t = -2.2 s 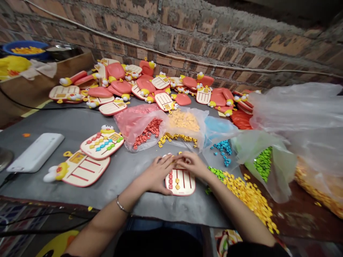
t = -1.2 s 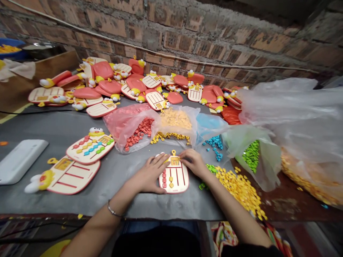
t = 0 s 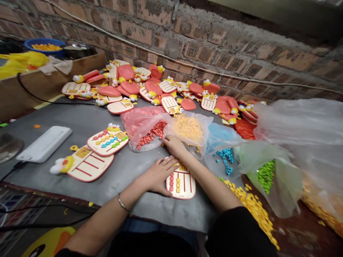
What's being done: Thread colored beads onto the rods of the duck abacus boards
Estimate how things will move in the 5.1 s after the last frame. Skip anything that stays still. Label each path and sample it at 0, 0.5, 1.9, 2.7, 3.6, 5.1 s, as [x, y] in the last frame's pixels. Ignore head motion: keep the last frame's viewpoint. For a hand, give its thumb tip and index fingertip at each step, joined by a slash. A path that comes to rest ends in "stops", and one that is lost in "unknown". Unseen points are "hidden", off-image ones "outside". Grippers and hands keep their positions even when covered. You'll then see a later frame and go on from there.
blue bead: hidden hidden hidden hidden [190, 174] [186, 188]
left hand: [173, 196]/[180, 166] [172, 196]/[181, 166] [168, 192]/[180, 164] [184, 177]/[181, 166] [175, 191]/[185, 167] [174, 197]/[186, 171]
right hand: [165, 143]/[162, 144] [191, 160]/[189, 159] [177, 174]/[175, 171] [218, 160]/[213, 157] [189, 173]/[187, 172] [189, 167]/[188, 170]

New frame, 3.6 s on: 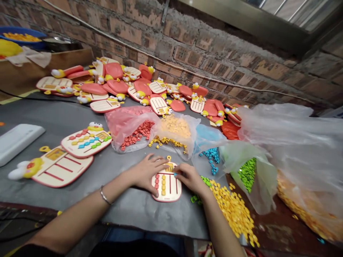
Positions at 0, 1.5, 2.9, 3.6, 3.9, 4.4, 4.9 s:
blue bead: [175, 174] [171, 191] stops
blue bead: hidden hidden [209, 165] [184, 164] [180, 162] [176, 170] [171, 178]
right hand: [174, 173]/[173, 172] [175, 167]/[174, 170] [210, 167]/[209, 164] [183, 164]/[184, 162] [177, 165]/[179, 158] [175, 166]/[174, 168] [171, 179]/[168, 173]

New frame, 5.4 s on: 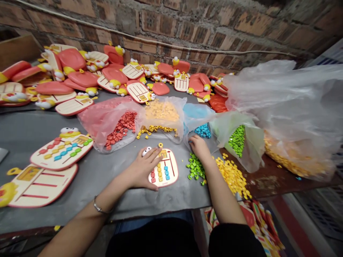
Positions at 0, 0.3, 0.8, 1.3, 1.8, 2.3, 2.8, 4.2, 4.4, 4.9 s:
blue bead: hidden [178, 145] [172, 155] [166, 165] stops
green bead: hidden hidden hidden hidden hidden hidden hidden [172, 162] [175, 176] [175, 176]
right hand: [192, 142]/[187, 142] [181, 146]/[176, 146] [170, 154]/[171, 158] [166, 165]/[161, 157] [192, 154]/[195, 153] [188, 148]/[184, 147] [170, 154]/[169, 156] [171, 151]/[169, 152] [170, 152]/[169, 153] [173, 162]/[176, 163]

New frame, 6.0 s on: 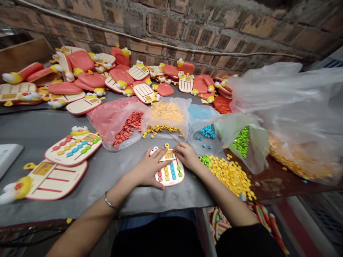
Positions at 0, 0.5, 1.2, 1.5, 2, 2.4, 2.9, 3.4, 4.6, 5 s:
right hand: [175, 152]/[173, 155] [195, 176]/[191, 177] [175, 152]/[174, 154] [176, 157]/[172, 154] [226, 159]/[222, 159] [217, 158]/[216, 159] [215, 162]/[214, 162] [192, 175]/[192, 176] [187, 176]/[185, 179] [182, 159]/[181, 162]

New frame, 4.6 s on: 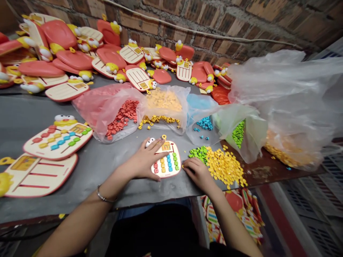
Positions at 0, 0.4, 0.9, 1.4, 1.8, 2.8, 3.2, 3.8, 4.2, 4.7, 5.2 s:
duck abacus board: [139, 79] [139, 79] [139, 79] [139, 79] [139, 79] [139, 79] [139, 79] [139, 79] [139, 78] [149, 79] [174, 162]
left hand: [161, 180]/[169, 153] [160, 180]/[169, 153] [159, 178]/[168, 155] [159, 181]/[168, 155] [159, 182]/[169, 155] [160, 170]/[168, 146] [155, 158]/[161, 147] [156, 155]/[156, 148] [156, 155]/[156, 148] [158, 149]/[158, 146] [166, 157]/[164, 152]
right hand: [185, 167]/[183, 170] [181, 151]/[179, 153] [171, 145]/[171, 148] [171, 144]/[172, 144] [171, 146]/[172, 144] unknown

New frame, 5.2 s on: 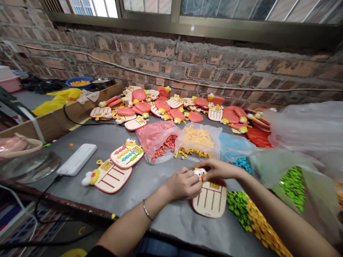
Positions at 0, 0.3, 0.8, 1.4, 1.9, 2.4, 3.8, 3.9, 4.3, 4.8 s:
duck abacus board: [210, 196] [196, 191] [200, 195] [205, 199] stops
red bead: hidden hidden hidden hidden [210, 191] [193, 193] [195, 210] stops
red bead: hidden hidden hidden hidden hidden hidden [214, 185] [212, 186] [213, 192] [195, 204]
left hand: [201, 189]/[198, 184] [193, 185]/[192, 177] [191, 189]/[196, 176] [195, 213]/[202, 182] [195, 214]/[201, 183] [195, 215]/[202, 180] [193, 217]/[200, 183] [194, 217]/[199, 181] [195, 216]/[201, 182] [196, 219]/[202, 180]
right hand: [203, 179]/[194, 170] [178, 154]/[173, 153] [171, 149]/[167, 147] [209, 180]/[207, 183] [209, 191]/[204, 183] [194, 196]/[190, 188] [217, 185]/[214, 186] [215, 187]/[212, 188] [213, 192]/[210, 192] [195, 201]/[194, 196]

